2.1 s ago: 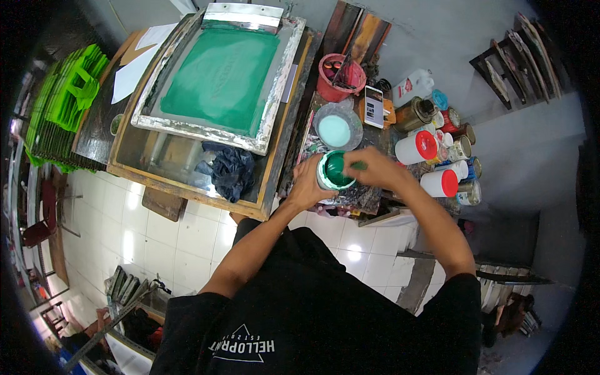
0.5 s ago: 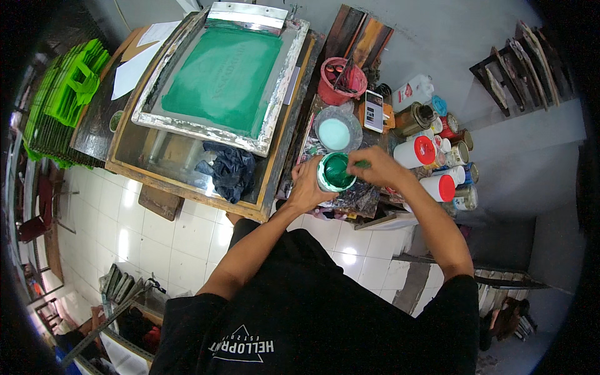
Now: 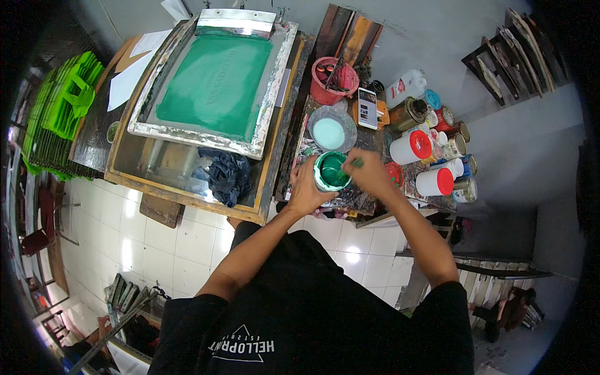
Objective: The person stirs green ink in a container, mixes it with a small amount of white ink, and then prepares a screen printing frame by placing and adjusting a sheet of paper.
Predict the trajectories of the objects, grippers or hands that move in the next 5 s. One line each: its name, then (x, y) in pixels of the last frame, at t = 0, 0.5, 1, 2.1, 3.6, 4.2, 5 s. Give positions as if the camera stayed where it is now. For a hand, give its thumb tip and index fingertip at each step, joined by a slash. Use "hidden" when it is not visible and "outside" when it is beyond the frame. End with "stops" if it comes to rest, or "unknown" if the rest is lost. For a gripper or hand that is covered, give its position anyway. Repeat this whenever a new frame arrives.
green stirring spatula: (352, 165) (352, 171) (348, 172) (347, 166) (344, 179) (360, 153) (360, 153)
left hand: (335, 195)/(316, 156) (334, 195)/(319, 157) (334, 195)/(320, 157) (333, 195)/(318, 156) (333, 192)/(319, 154) (315, 207)/(301, 183) (202, 176)/(267, 167)
right hand: (345, 161)/(347, 161) (345, 172)/(349, 169) (342, 174)/(343, 169) (341, 173)/(344, 169) (353, 180)/(345, 177) (381, 187)/(378, 188) (377, 184)/(334, 167)

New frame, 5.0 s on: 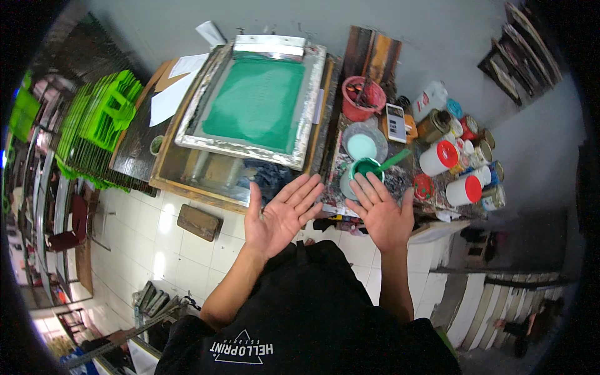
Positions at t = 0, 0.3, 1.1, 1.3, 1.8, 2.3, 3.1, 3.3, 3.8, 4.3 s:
left hand: (249, 180)/(307, 175) (193, 190)/(245, 179) (153, 245)/(156, 234) (148, 245)/(152, 241) (105, 214)/(106, 206) (112, 183)/(117, 175) (138, 206)/(141, 207) (133, 215)/(137, 216) (141, 205)/(146, 209) (138, 177)/(160, 182)
right hand: (406, 189)/(366, 175) (325, 181)/(315, 180) (157, 234)/(169, 233) (150, 238)/(161, 237) (106, 203)/(119, 213) (117, 181)/(125, 191) (155, 176)/(154, 178) (155, 175)/(161, 178) (187, 193)/(193, 189) (267, 193)/(280, 180)

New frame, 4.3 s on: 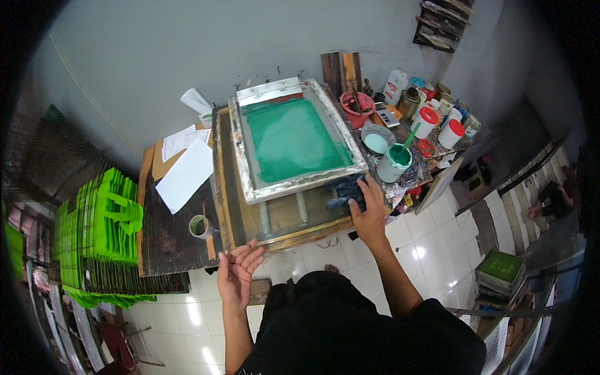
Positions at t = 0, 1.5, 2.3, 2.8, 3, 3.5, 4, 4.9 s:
red lid smeared with green ink: (425, 148) (425, 148) (434, 136) (441, 132) (432, 141) (429, 142) (429, 142) (419, 148)
left hand: (220, 254)/(248, 247) (304, 197)/(305, 195) (356, 176)/(352, 175) (408, 153)/(404, 154) (418, 135)/(421, 140) (417, 130)/(425, 132) (416, 130)/(426, 134) (404, 133)/(418, 134)
right hand: (355, 199)/(362, 183) (426, 161)/(436, 150) (435, 149)/(443, 123) (443, 149)/(452, 117) (440, 159)/(442, 122) (441, 154)/(438, 145) (439, 154)/(437, 148) (451, 123)/(449, 118)

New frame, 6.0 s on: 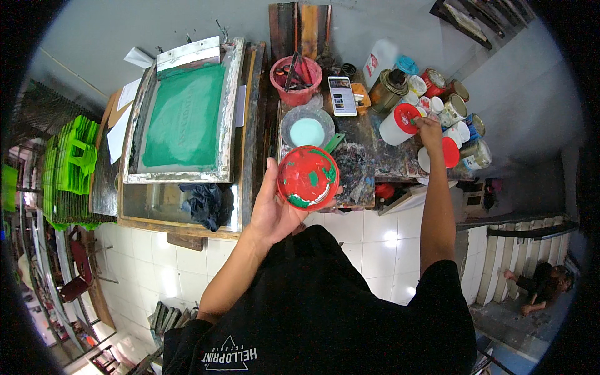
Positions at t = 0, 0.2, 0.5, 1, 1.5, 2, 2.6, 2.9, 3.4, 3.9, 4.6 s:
red lid smeared with green ink: (307, 178) (306, 178) (307, 178) (300, 176) (286, 174) (246, 180) (273, 182) (296, 182) (297, 182) (300, 181) (288, 186)
left hand: (267, 156)/(319, 155) (265, 156)/(317, 155) (264, 156)/(316, 155) (256, 155)/(312, 153) (242, 156)/(296, 152) (204, 171)/(254, 158) (233, 165)/(280, 160) (261, 163)/(300, 159) (265, 164)/(301, 160) (272, 162)/(306, 158) (252, 167)/(292, 164)
right hand: (415, 118)/(414, 119) (420, 117)/(417, 118) (406, 129)/(425, 116) (391, 135)/(415, 123) (394, 156)/(403, 141) (367, 182)/(369, 175) (355, 177)/(356, 167) (322, 188)/(319, 173) (318, 187)/(318, 177) (328, 189)/(330, 181) (422, 131)/(420, 130)

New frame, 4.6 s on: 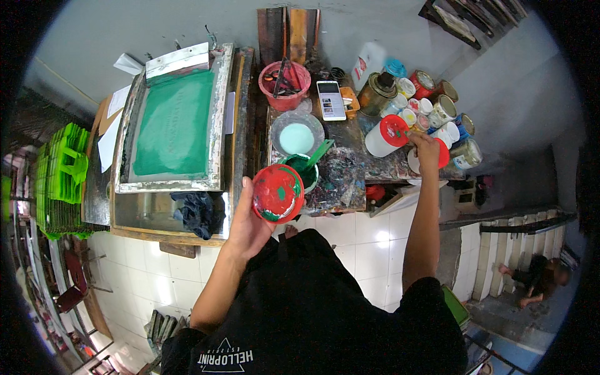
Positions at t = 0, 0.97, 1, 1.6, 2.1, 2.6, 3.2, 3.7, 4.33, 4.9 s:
red lid smeared with green ink: (277, 193) (274, 193) (274, 193) (278, 194) (279, 192) (278, 191) (278, 191) (283, 191) (237, 193) (265, 199)
left hand: (241, 176)/(281, 171) (237, 177)/(277, 171) (237, 177)/(277, 171) (243, 177)/(280, 172) (244, 175)/(284, 171) (244, 174)/(282, 169) (241, 175)/(281, 169) (246, 172)/(289, 168) (199, 186)/(240, 171) (220, 180)/(272, 171)
right hand: (410, 132)/(409, 131) (405, 140)/(408, 132) (404, 140)/(408, 132) (401, 148)/(405, 138) (401, 149)/(404, 145) (401, 149)/(404, 145) (401, 154)/(407, 149) (380, 172)/(381, 164) (349, 198)/(351, 194) (353, 191)/(353, 187)

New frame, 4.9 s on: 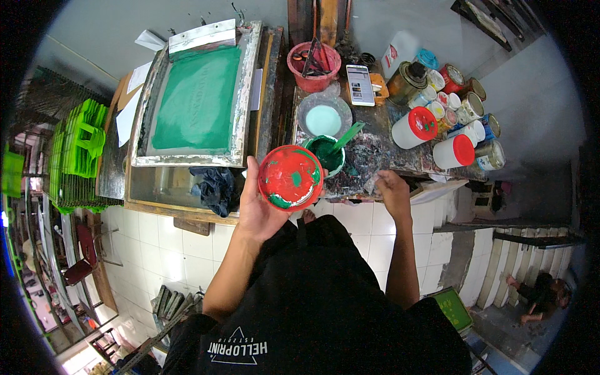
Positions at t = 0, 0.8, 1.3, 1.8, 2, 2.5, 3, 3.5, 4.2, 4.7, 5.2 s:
red lid smeared with green ink: (291, 178) (300, 181) (314, 186) (316, 185) (316, 184) (316, 185) (317, 181) (312, 177) (302, 177) (302, 176) (310, 177)
left hand: (245, 155)/(300, 150) (253, 155)/(313, 156) (291, 159)/(324, 166) (297, 161)/(322, 165) (297, 157)/(325, 161) (293, 157)/(329, 162) (290, 152)/(330, 157) (280, 152)/(321, 153) (266, 154)/(310, 156) (267, 151)/(307, 153) (283, 150)/(317, 155)
right hand: (377, 180)/(377, 175) (386, 171)/(387, 163) (344, 176)/(334, 159) (334, 175)/(327, 157) (337, 175)/(331, 159) (335, 175)/(336, 169) (340, 182)/(337, 174) (368, 158)/(367, 147) (431, 120)/(432, 118) (426, 117)/(426, 111) (336, 169)/(330, 158)

